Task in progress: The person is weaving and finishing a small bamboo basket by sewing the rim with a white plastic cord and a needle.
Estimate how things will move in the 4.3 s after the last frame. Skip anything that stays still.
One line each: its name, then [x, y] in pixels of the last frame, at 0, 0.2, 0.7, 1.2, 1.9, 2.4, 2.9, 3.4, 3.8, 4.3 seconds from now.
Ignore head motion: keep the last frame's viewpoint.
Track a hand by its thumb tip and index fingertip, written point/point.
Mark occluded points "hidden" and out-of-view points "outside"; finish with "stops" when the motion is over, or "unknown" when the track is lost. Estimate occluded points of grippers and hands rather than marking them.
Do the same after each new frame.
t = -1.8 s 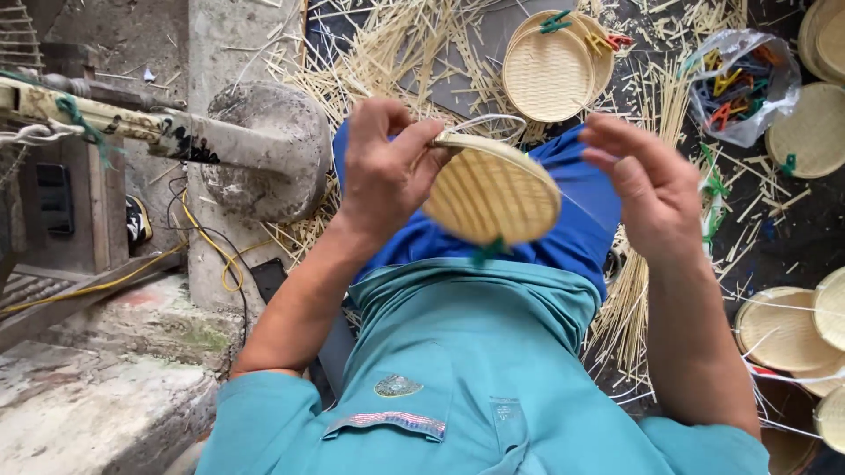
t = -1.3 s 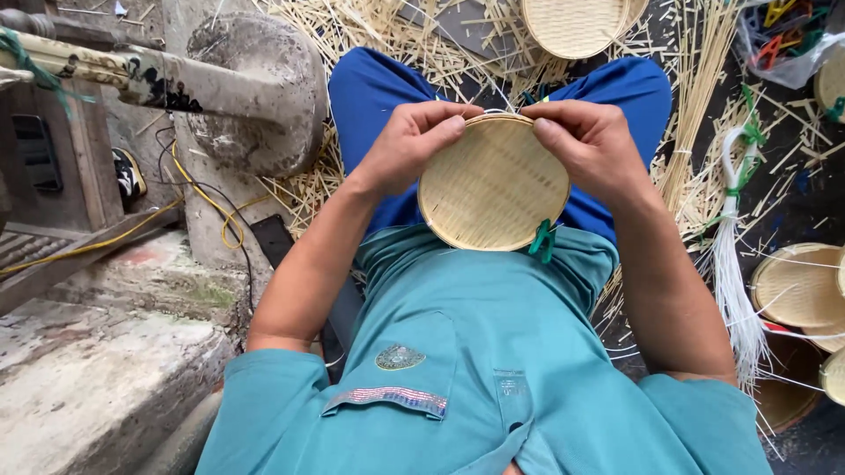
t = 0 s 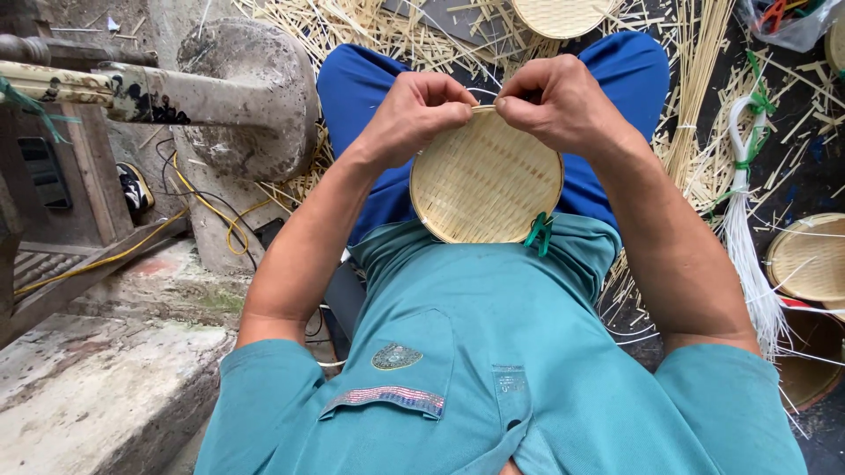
small round bamboo basket with green clip: [486, 177] [485, 177] [483, 188] [468, 185] [472, 190] [466, 177] [467, 170] [479, 183] stops
white plastic cord: [483, 92] [482, 90] [482, 101] [621, 54] [649, 27] [461, 283] [462, 315] [550, 253] [516, 277] [571, 398]
thin needle tool: hidden hidden hidden outside hidden hidden outside [484, 93] [482, 96] hidden
left hand: [467, 113]/[475, 109] [467, 109]/[474, 107] [475, 122]/[476, 123] [455, 129]/[455, 128] [467, 146]/[468, 139] [449, 152]/[448, 131] [446, 133]/[447, 128] [471, 138]/[471, 127] stops
right hand: [502, 104]/[503, 103] [500, 104]/[503, 104] [492, 88]/[461, 60] [808, 13]/outside outside [644, 341]/[637, 360] outside [499, 37]/[501, 47] [492, 40]/[496, 51] [473, 54]/[477, 61]

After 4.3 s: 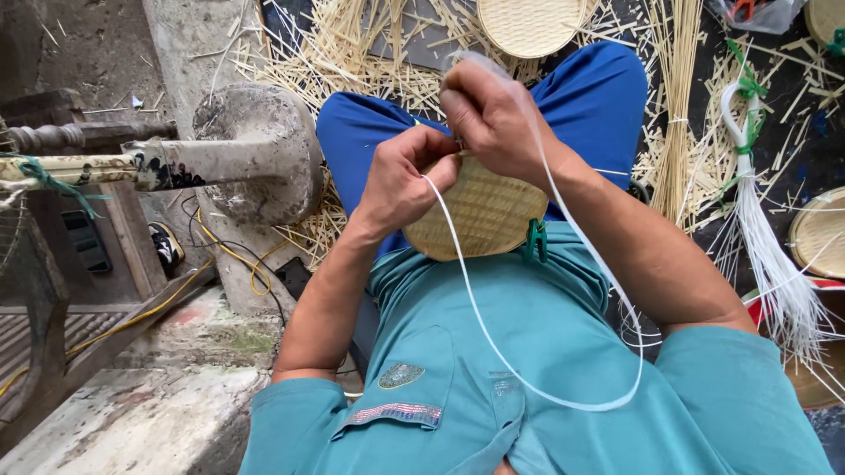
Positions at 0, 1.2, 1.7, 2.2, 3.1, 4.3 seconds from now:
small round bamboo basket with green clip: [475, 206] [465, 182] [433, 174] [438, 191] [452, 196] [468, 184]
white plastic cord: [581, 405] [430, 182] [453, 168] [447, 174] [461, 150] [522, 136]
left hand: [455, 163]/[456, 154] [433, 145]/[439, 134] [396, 134]/[400, 124] [404, 140]/[405, 135] [451, 147]/[455, 139] [467, 121]/[468, 113]
right hand: [450, 90]/[454, 95] [456, 174]/[458, 162] [631, 272]/[602, 259] [588, 277]/[572, 282] [468, 159]/[472, 154] [584, 171]/[583, 181]

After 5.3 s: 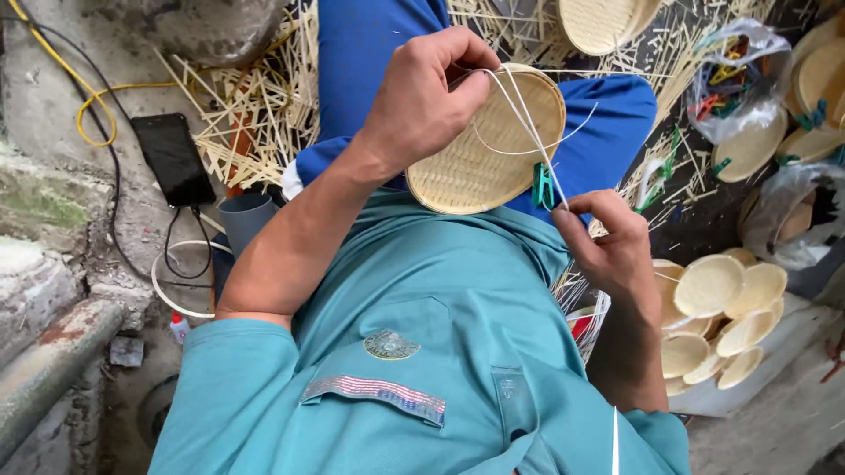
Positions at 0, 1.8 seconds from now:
small round bamboo basket with green clip: [485, 140] [458, 73]
white plastic cord: [531, 132] [662, 92]
left hand: [485, 73]/[492, 66] outside

